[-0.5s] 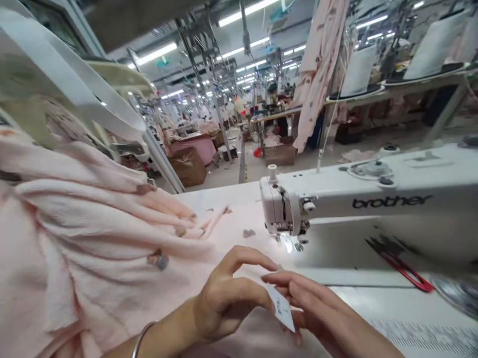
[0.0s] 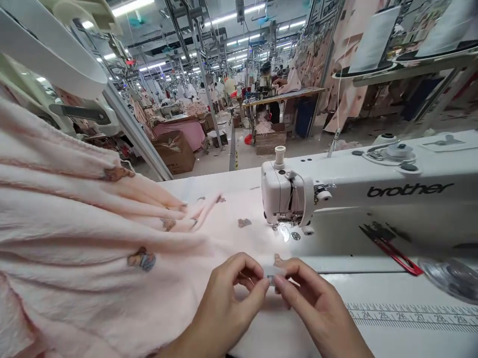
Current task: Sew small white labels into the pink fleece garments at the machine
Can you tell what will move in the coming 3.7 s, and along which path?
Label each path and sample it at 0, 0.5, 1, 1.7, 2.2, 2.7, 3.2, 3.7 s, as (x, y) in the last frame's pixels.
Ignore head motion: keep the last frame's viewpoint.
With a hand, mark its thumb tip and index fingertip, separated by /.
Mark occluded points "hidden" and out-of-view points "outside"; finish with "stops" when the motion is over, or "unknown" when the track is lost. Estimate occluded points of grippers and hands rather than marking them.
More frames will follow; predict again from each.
pink fleece garment: (127, 259) (127, 259) (172, 248) (188, 239) (186, 239) (187, 238) (188, 236) (185, 234)
small white label: (274, 272) (277, 286) (278, 247) (282, 244) (281, 244) (284, 245) (283, 242) (278, 234)
left hand: (271, 284)/(264, 286) (278, 284)/(269, 280) (278, 244)/(273, 249) (273, 246)/(273, 247) (269, 244)/(271, 235) (277, 276)/(282, 251) (275, 272)/(281, 249) (268, 260)/(276, 241)
right hand: (278, 278)/(278, 290) (283, 281)/(288, 298) (299, 280)/(286, 262) (296, 264)/(286, 248) (294, 264)/(286, 249) (297, 265)/(289, 248) (294, 258)/(286, 244) (287, 248)/(279, 235)

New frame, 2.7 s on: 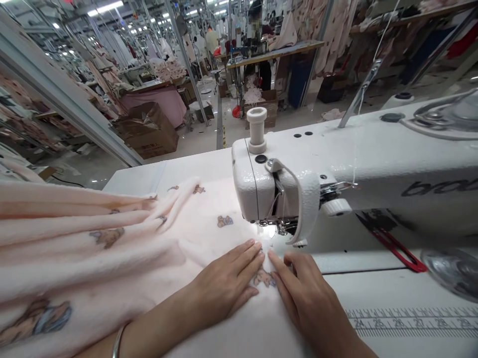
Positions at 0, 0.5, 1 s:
pink fleece garment: (131, 261) (132, 254) (127, 251)
small white label: (267, 249) (265, 245) (260, 234)
left hand: (257, 288)/(264, 256) (254, 283)/(263, 254) (248, 269)/(257, 243)
right hand: (282, 275)/(272, 253) (278, 266)/(269, 246) (270, 253)/(261, 235)

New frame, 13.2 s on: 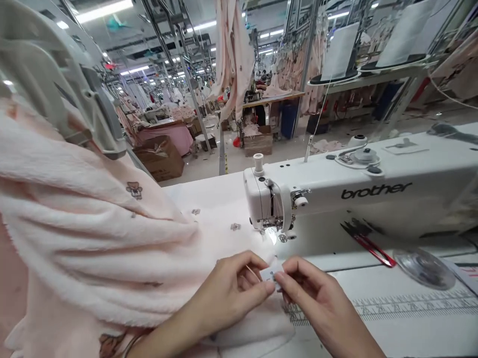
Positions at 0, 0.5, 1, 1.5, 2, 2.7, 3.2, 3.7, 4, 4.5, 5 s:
pink fleece garment with bears: (119, 239) (143, 246) (162, 246) (169, 249) (163, 250) (163, 248) (161, 241) (160, 242) (161, 243) stops
small white label: (272, 274) (259, 248) (270, 259) (272, 257) (271, 258) (273, 255) (267, 243) (267, 240) (266, 238) stops
left hand: (277, 283)/(269, 281) (254, 246)/(250, 251) (269, 253)/(265, 258) (268, 255)/(265, 259) (260, 263)/(264, 255) (267, 289)/(274, 266) (257, 275)/(265, 254) (258, 273)/(264, 252) (256, 269)/(263, 247) (255, 265)/(263, 246) (254, 254)/(259, 242)
right hand: (276, 269)/(279, 286) (278, 303)/(268, 287) (283, 283)/(283, 271) (283, 283)/(277, 261) (282, 284)/(277, 263) (281, 282)/(278, 260) (272, 262)/(270, 248) unknown

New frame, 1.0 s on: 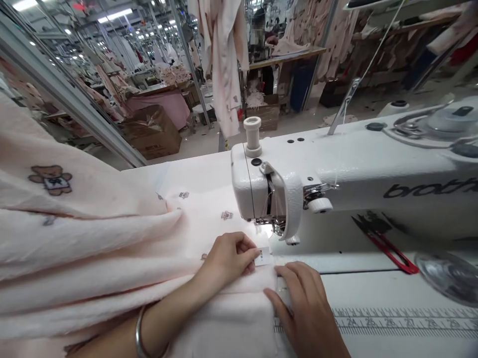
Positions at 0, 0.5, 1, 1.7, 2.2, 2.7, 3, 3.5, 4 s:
pink fleece garment with bears: (119, 249) (129, 252) (124, 251) (123, 250) (124, 238) (125, 239) (124, 241) (127, 238) (129, 238)
small white label: (261, 257) (264, 256) (262, 256) (265, 254) (259, 238) (260, 235) (258, 232) (257, 229) (257, 228)
left hand: (260, 251)/(256, 255) (259, 252)/(256, 256) (249, 264)/(255, 253) (255, 292)/(265, 266) (245, 274)/(257, 250) (246, 272)/(255, 247) (244, 267)/(255, 243) (243, 263)/(254, 240) (244, 249)/(251, 235)
right hand: (274, 289)/(275, 273) (274, 288)/(270, 262) (272, 288)/(270, 264) (271, 287)/(271, 260) (263, 262)/(263, 245) unknown

